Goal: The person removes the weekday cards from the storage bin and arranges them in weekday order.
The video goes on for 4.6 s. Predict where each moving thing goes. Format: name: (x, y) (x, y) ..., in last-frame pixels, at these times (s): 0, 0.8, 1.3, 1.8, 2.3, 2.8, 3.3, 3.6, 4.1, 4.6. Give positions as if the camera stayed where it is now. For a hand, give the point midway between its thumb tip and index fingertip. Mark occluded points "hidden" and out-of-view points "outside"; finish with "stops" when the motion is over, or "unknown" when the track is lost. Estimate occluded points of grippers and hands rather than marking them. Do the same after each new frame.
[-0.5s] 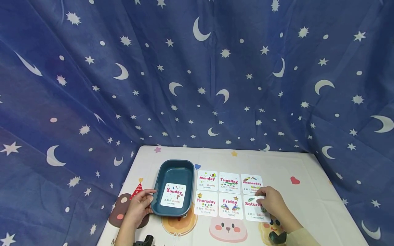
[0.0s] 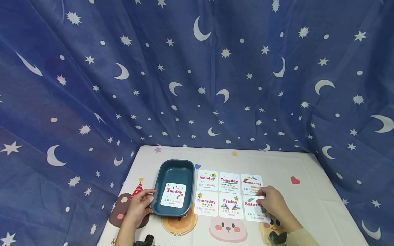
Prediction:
right hand: (256, 200) (257, 199) (258, 199) (256, 194) (250, 187) (240, 184) (229, 178) (221, 178) (211, 178) (197, 181)

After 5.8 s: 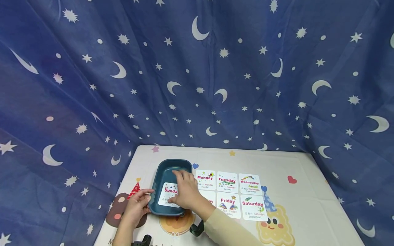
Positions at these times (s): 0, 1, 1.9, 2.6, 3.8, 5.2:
right hand: (170, 185) (164, 189) (168, 193) (168, 194) (169, 187) (170, 185)

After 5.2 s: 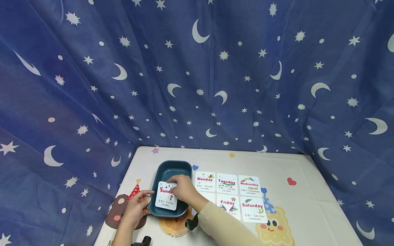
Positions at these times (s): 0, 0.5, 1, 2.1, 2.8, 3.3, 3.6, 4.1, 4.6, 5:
white Sunday card: (167, 195) (169, 193) (174, 193) (195, 196) (202, 205) (204, 217) (203, 223) (203, 229) (202, 232) (201, 233)
right hand: (170, 186) (172, 182) (177, 183) (197, 187) (203, 195) (205, 206) (204, 212) (203, 218) (203, 222) (203, 223)

